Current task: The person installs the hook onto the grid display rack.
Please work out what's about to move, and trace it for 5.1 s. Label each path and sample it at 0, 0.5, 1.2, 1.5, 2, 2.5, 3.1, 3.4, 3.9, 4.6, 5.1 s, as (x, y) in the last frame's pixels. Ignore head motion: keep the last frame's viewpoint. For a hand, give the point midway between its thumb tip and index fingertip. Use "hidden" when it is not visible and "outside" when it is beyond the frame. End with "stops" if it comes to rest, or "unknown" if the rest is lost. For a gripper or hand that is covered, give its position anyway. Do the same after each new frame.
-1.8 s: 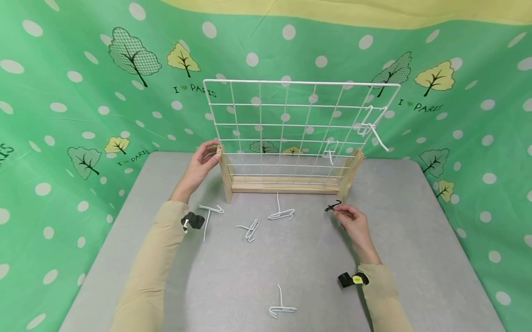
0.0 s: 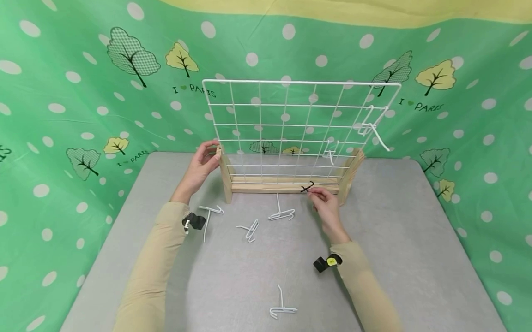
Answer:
black metal hook: (308, 187) (305, 177) (307, 172) (304, 172) (300, 173) (304, 172) (302, 177) stops
right hand: (307, 193) (304, 183) (306, 177) (304, 177) (300, 179) (304, 178) (304, 185) (303, 193) (300, 203) (287, 219) (279, 221)

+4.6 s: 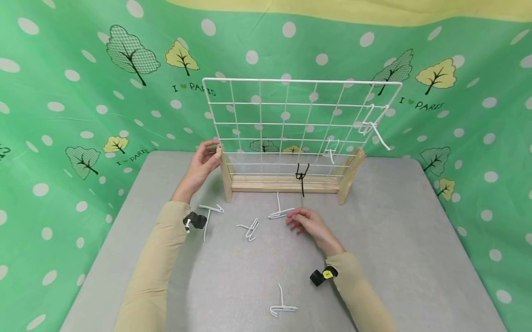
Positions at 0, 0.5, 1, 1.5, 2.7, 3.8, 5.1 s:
large white metal hook: (281, 210) (281, 210) (288, 209) (292, 205) (281, 209) (279, 207) (288, 195)
right hand: (287, 218) (279, 220) (287, 216) (289, 214) (286, 214) (284, 213) (294, 200)

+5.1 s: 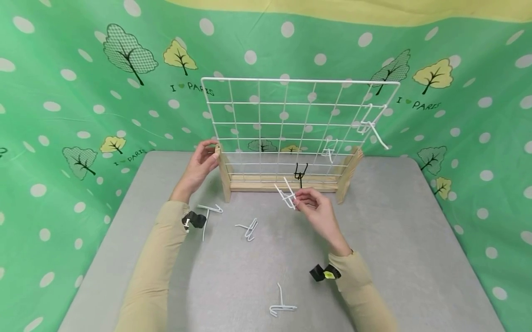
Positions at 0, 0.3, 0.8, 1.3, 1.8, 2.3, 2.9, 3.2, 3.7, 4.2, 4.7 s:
large white metal hook: (287, 195) (287, 189) (292, 176) (298, 164) (304, 146) (313, 131) (322, 116) (325, 117) (323, 124) (319, 123) (318, 124)
right hand: (293, 200) (293, 194) (299, 181) (305, 170) (312, 151) (319, 136) (326, 122) (328, 123) (326, 132) (323, 132) (325, 141)

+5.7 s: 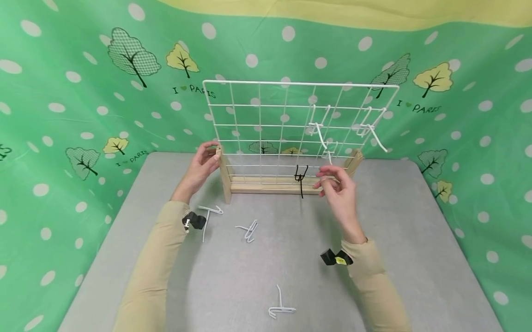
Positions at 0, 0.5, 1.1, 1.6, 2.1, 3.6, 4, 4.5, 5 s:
small white metal hook: (282, 306) (282, 306) (282, 306) (282, 306) (282, 306) (282, 306) (282, 312) (285, 306) (289, 265)
right hand: (321, 174) (309, 185) (299, 203) (289, 211) (277, 227) (274, 285) (272, 293) (282, 286) (287, 250)

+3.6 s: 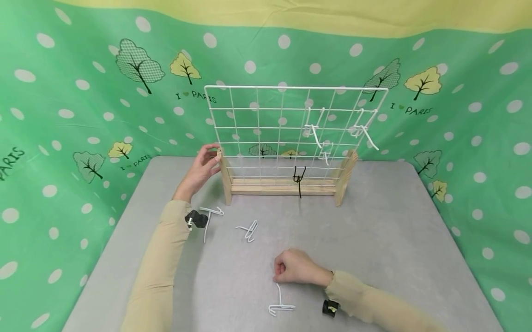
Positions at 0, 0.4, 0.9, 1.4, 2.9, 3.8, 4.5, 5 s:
small white metal hook: (281, 304) (282, 307) (285, 300) (288, 262) (286, 232) (288, 223) (278, 210) (276, 200)
right hand: (274, 281) (272, 289) (281, 283) (287, 249) (283, 235) (286, 226) (275, 214) (274, 203)

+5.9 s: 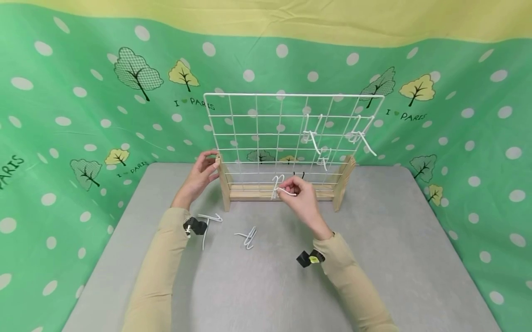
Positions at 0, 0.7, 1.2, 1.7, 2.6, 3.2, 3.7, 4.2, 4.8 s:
small white metal hook: (278, 187) (274, 174) (275, 163) (274, 157) (268, 156) stops
right hand: (277, 191) (273, 179) (274, 167) (274, 159) (268, 158) (268, 158) (266, 161) (263, 162) (264, 167)

